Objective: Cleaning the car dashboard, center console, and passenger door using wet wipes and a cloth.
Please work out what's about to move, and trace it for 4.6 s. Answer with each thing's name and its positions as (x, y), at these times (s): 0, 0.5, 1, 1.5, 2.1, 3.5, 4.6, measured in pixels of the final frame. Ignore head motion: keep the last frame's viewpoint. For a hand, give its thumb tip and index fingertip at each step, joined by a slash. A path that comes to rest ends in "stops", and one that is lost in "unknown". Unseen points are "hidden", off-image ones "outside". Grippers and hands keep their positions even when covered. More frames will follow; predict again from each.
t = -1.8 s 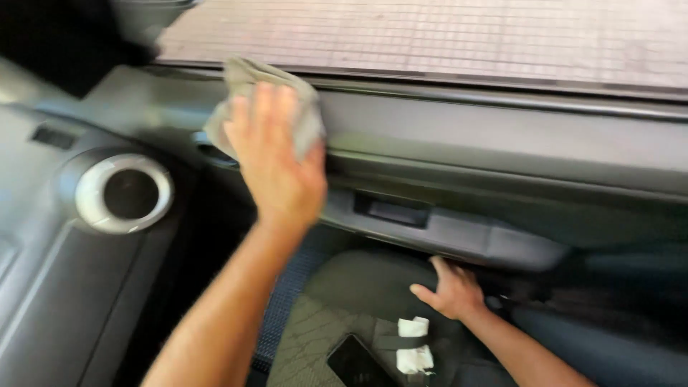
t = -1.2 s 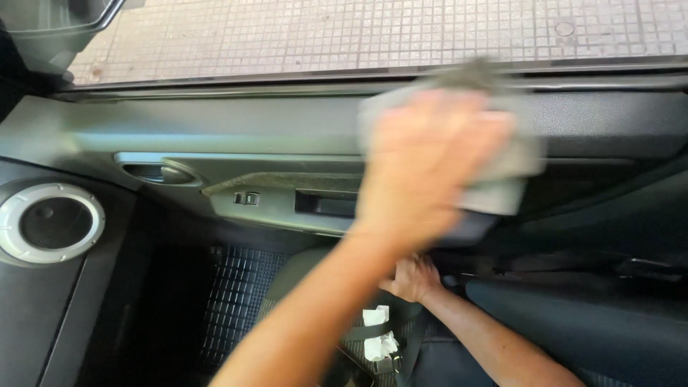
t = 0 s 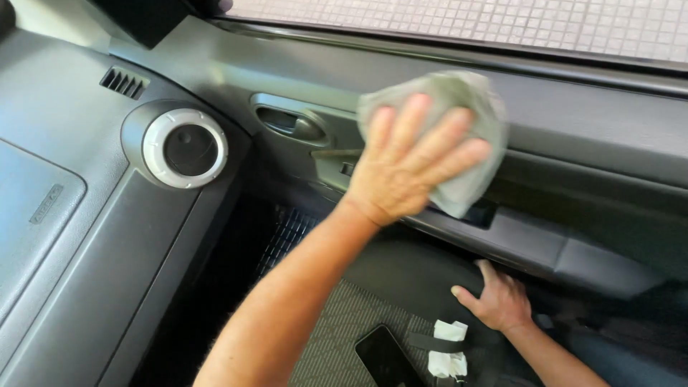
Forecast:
grey cleaning cloth: (441, 134) (276, 99) (388, 109) (507, 121) (220, 45) (127, 65) outside
left hand: (429, 159)/(481, 149) (331, 118)/(260, 101) outside (488, 154)/(552, 113) (222, 78)/(220, 35) (124, 109)/(135, 99) outside

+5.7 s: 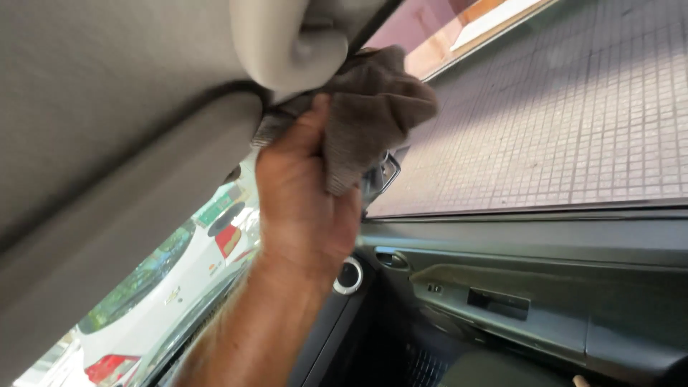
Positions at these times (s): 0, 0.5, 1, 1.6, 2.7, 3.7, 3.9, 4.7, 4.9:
grey cleaning cloth: (365, 113) hidden hidden (374, 214) hidden (501, 261) (439, 256) (608, 333) (512, 308)
left hand: (327, 99)/(339, 78) (658, 108)/outside (588, 295)/(628, 253) (377, 226)/(377, 217) unknown

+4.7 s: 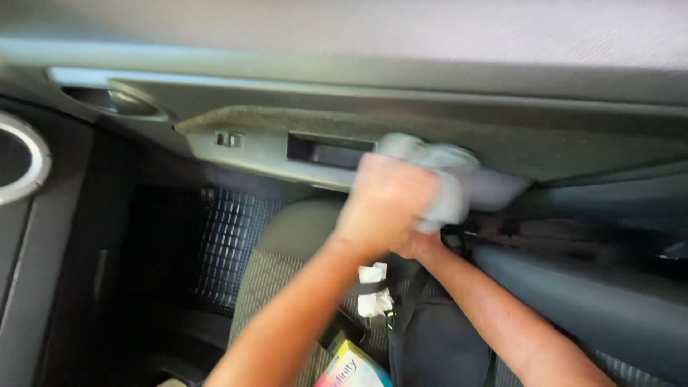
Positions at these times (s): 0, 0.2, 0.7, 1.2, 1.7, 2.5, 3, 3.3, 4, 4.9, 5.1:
grey cleaning cloth: (432, 175) (331, 162) (371, 166) (381, 168) (485, 193) (263, 157) (233, 149) (274, 151) (306, 163) (336, 196) (339, 194)
left hand: (415, 205)/(430, 184) (348, 196)/(355, 161) (383, 197)/(398, 173) (383, 199)/(401, 175) (457, 229)/(477, 212) (266, 184)/(264, 148) (263, 163)/(246, 134) (282, 182)/(275, 146) (291, 196)/(298, 159) (361, 222)/(341, 185) (372, 214)/(350, 175)
right hand: (368, 235)/(392, 217) (372, 232)/(396, 210) (373, 215)/(388, 219) (366, 233)/(390, 209) (371, 237)/(387, 209) (375, 234)/(392, 206) (375, 232)/(392, 207) (376, 232)/(392, 206) (374, 231)/(391, 206) (371, 230)/(393, 208) (380, 217)/(397, 218)

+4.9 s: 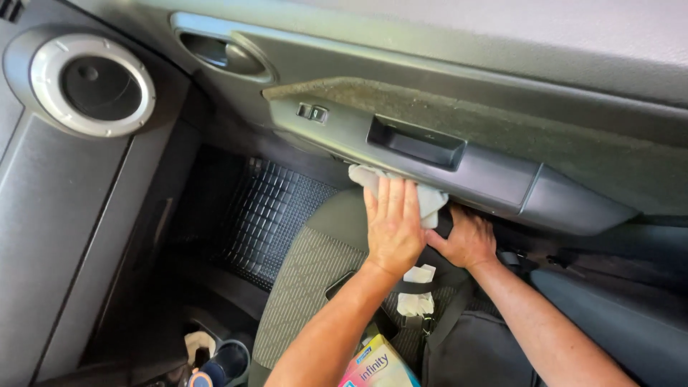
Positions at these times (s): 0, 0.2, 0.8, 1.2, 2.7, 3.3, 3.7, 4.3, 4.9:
grey cleaning cloth: (400, 190) (404, 189) (374, 201) (400, 205) (404, 188) (402, 207) (472, 164) (550, 211) (370, 154)
left hand: (420, 222)/(410, 181) (433, 216)/(421, 172) (383, 228)/(371, 210) (380, 199)/(381, 197) (392, 174)/(393, 178) (382, 205)/(379, 206) (498, 211)/(488, 186) (540, 247)/(540, 240) (367, 174)/(394, 157)
right hand: (422, 232)/(448, 214) (434, 221)/(449, 224) (423, 232)/(444, 212) (425, 233)/(446, 217) (422, 230)/(446, 214) (422, 238)/(445, 214) (435, 230)/(450, 223) (412, 244)/(443, 206) (423, 235)/(444, 212)

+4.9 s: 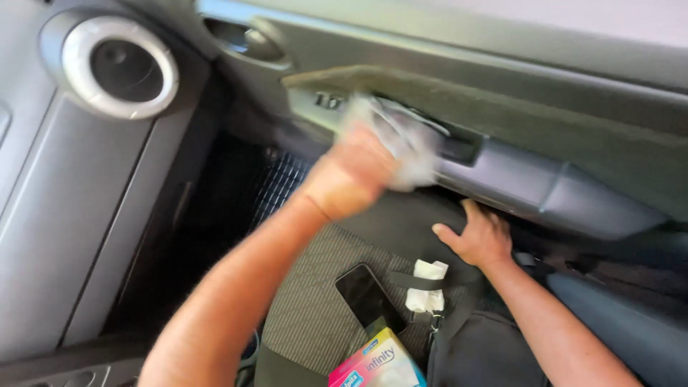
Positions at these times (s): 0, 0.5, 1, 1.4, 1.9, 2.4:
grey cleaning cloth: (392, 142) (284, 111) (426, 193) (490, 225) (430, 206) (490, 239)
left hand: (389, 163)/(418, 147) (304, 129)/(292, 113) (396, 170)/(414, 168) (499, 224)/(494, 219) (444, 210)/(438, 202) (482, 258)/(481, 233)
right hand: (439, 230)/(463, 208) (441, 228)/(463, 208) (439, 228)/(464, 210) (451, 233)/(476, 222) (434, 228)/(467, 210) (445, 232)/(466, 208)

